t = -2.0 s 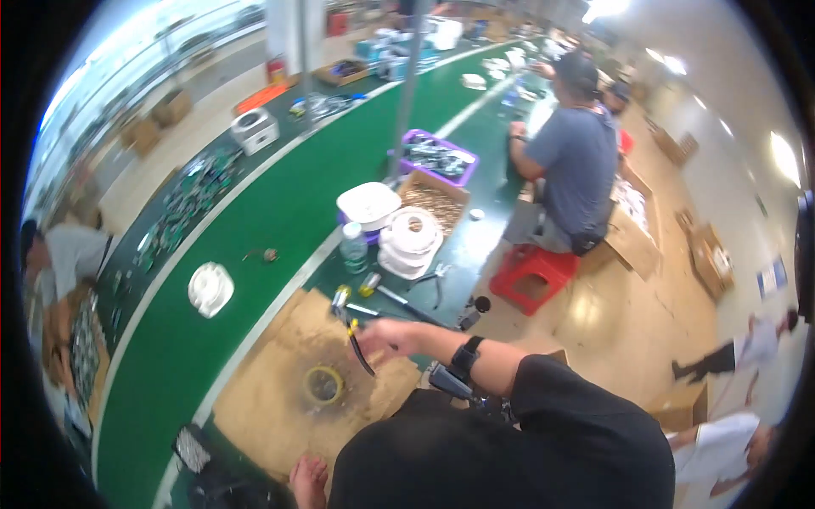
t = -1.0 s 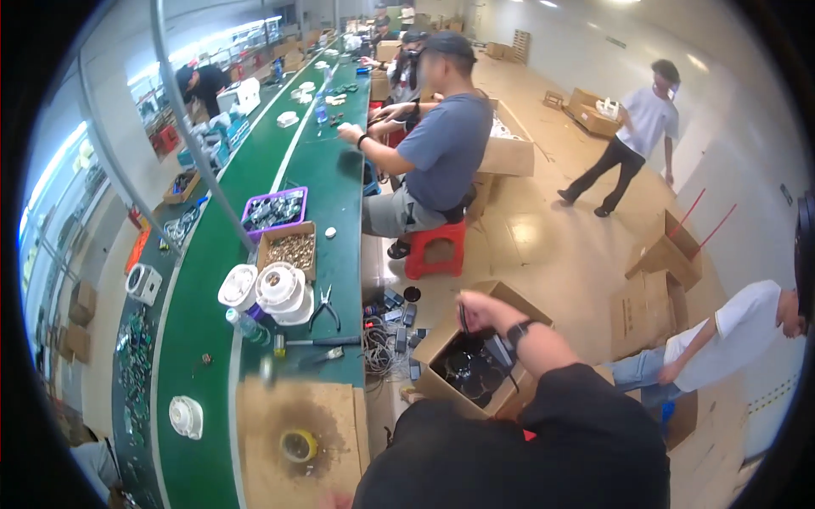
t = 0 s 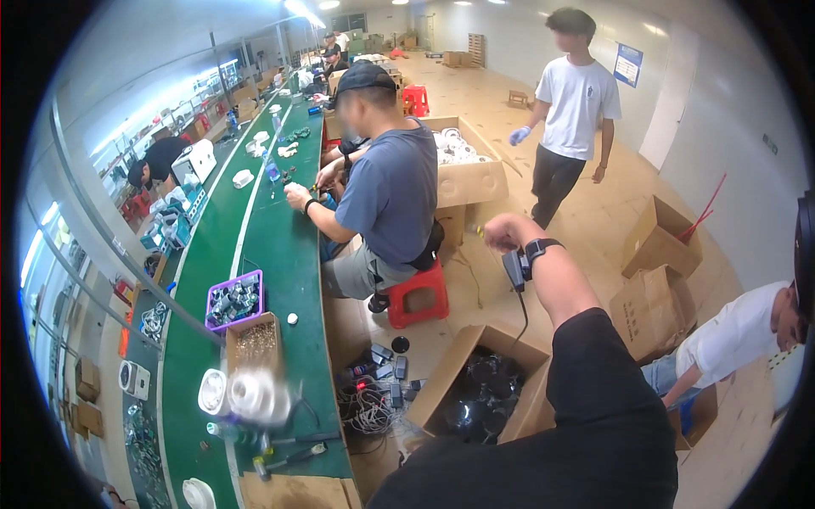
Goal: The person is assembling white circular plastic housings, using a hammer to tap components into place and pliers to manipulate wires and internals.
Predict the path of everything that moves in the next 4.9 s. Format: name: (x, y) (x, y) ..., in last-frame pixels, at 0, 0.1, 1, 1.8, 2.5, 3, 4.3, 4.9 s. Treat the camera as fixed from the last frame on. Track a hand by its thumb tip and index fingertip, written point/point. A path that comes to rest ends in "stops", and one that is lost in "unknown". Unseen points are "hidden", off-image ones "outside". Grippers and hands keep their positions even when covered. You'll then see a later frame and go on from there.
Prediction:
yellow-and-black handled pliers: (480, 232) (486, 217) (479, 287) (445, 433) (461, 388) (512, 404) (317, 380) (337, 370)
left hand: (329, 485)/(338, 485) (331, 486)/(340, 487) outside outside (386, 373)/(396, 378) (433, 369)/(444, 380) outside outside
right hand: (480, 236)/(489, 236) (487, 230)/(494, 230) (502, 277)/(504, 283) (452, 433)/(458, 436) (464, 393)/(463, 390) (515, 410)/(516, 417) (314, 393)/(331, 373) (340, 378)/(340, 374)

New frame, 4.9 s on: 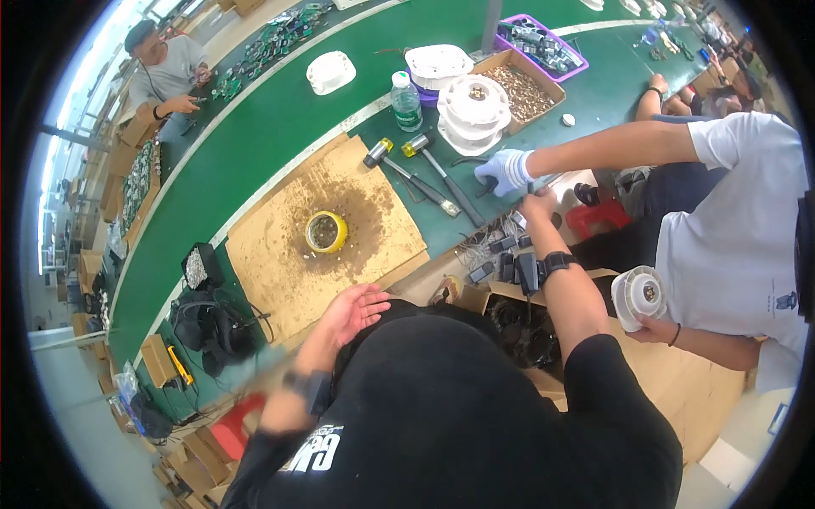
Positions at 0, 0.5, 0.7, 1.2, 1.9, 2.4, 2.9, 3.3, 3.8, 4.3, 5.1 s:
yellow-and-black handled pliers: (540, 191) (534, 197) (539, 197) (480, 253) (478, 290) (420, 209) (503, 154) (503, 154) (503, 154) (503, 154) hidden
black-handled needle-nose pliers: (490, 164) (490, 164) (490, 164) (490, 164) (490, 164) (490, 164) (490, 164) (548, 165) (314, 304) (276, 309) (319, 280)
white circular plastic housing: (639, 296) (639, 296) (639, 296) (639, 296) (378, 207) (299, 253) (287, 269) (281, 272) (245, 274) (231, 268) (244, 246)
left hand: (365, 284)/(378, 287) (362, 283)/(374, 285) (356, 281)/(368, 283) (361, 267)/(372, 274) (375, 214)/(375, 198) (290, 272)/(290, 247) (275, 299)/(275, 275) (273, 295)/(274, 273) (251, 270)/(251, 248) (234, 272)/(234, 249) (257, 261)/(246, 236)
right hand: (528, 194)/(531, 192) (530, 203)/(527, 203) (536, 207)/(531, 203) (496, 247)/(480, 251) (477, 304)/(473, 303) (454, 220)/(455, 218) (554, 178)/(548, 144) (554, 172)/(561, 172) (340, 307)/(330, 314) (289, 312)/(283, 330) (330, 278)/(316, 303)

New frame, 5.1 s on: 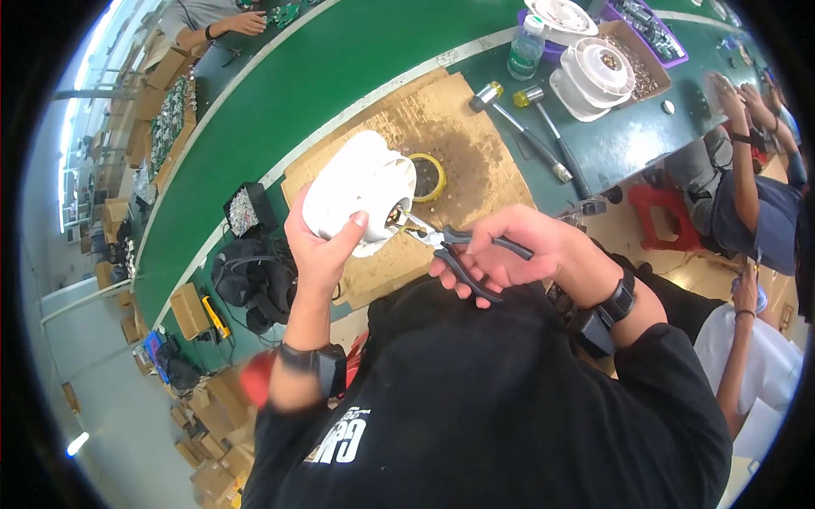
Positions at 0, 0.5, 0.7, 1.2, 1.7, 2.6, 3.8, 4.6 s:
black-handled needle-nose pliers: (444, 242) (424, 249) (421, 256) (406, 266) (400, 245) (409, 253) (454, 235) (442, 64)
white circular plastic housing: (362, 193) (369, 239) (368, 249) (374, 253) (369, 238) (362, 225) (364, 171) (335, 110)
small metal motor coil with wires: hidden hidden hidden hidden hidden hidden (413, 209) (433, 26)
left hand: (359, 211)/(339, 177) (373, 261)/(347, 236) (374, 258)/(355, 241) (376, 237)/(363, 242) (346, 217)/(349, 226) (317, 206)/(338, 207) (333, 156)/(335, 167) (305, 116)/(322, 104)
right hand: (468, 244)/(439, 271) (435, 234)/(417, 263) (425, 249)/(417, 274) (418, 281)/(423, 279) (402, 263)/(415, 259) (433, 252)/(436, 272) (460, 219)/(485, 235) (449, 88)/(452, 96)

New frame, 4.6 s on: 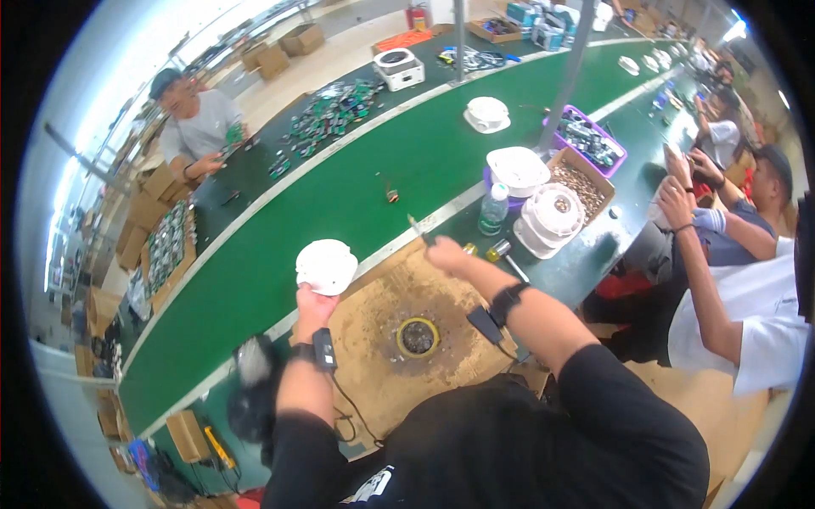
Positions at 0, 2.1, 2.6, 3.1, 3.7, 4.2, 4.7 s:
black-handled needle-nose pliers: (427, 239) (611, 388) (606, 405) (610, 440) (560, 391) (582, 403) (570, 407)
white circular plastic housing: (326, 266) (410, 188) stops
right hand: (430, 252)/(432, 257) (603, 398)/(599, 399) (599, 407)/(593, 421) (613, 421)/(608, 428) (557, 398)/(555, 402) (580, 402)/(574, 409) (566, 407)/(560, 412)

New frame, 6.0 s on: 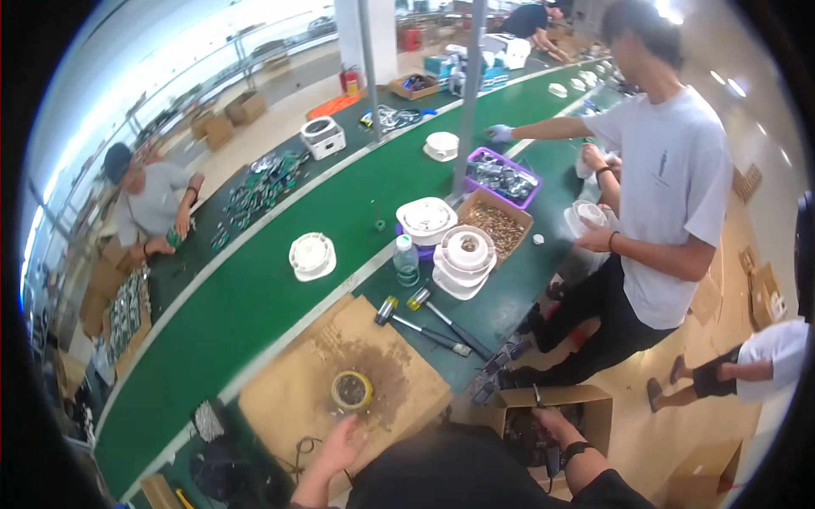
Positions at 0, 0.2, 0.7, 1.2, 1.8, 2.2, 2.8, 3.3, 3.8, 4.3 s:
black-handled needle-nose pliers: (539, 405) (524, 348) (499, 345) (491, 349) (439, 339) (440, 334) (445, 339) (561, 408) (540, 473) outside
left hand: (368, 443)/(356, 424) (350, 421)/(329, 412) (367, 407)/(340, 365) (362, 410)/(331, 365) (364, 410)/(333, 372) (364, 410)/(335, 374) (358, 408)/(335, 373) (358, 396)/(335, 363) (384, 413)/(381, 394) (397, 465)/(400, 448)
right hand: (531, 412)/(531, 417) (521, 350)/(515, 357) (491, 352)/(491, 354) (480, 355)/(493, 343) (443, 345)/(452, 334) (441, 344)/(451, 333) (449, 350)/(461, 340) (555, 406)/(559, 410) (534, 473)/(531, 478) outside

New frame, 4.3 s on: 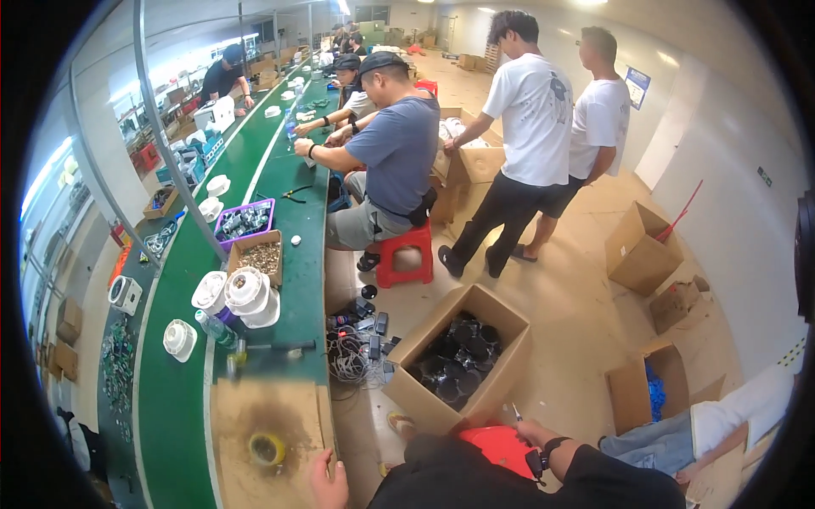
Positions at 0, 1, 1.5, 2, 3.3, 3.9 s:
black-handled needle-nose pliers: (520, 419) (529, 435) (525, 502) (520, 471) (592, 440) (545, 438)
large cardboard box of white housings: (469, 145) (469, 145) (469, 145) (469, 145) (469, 145) (463, 374)
left hand: (338, 463)/(328, 450) (384, 465)/(374, 453) (389, 454)/(384, 441) (381, 474)/(373, 461) (400, 460)/(394, 444) (453, 443)/(422, 419)
right hand: (511, 425)/(514, 432) (524, 439)/(523, 446) (517, 501)/(513, 506) (514, 472)/(513, 480) (585, 437)/(581, 444) (525, 453)/(550, 439)

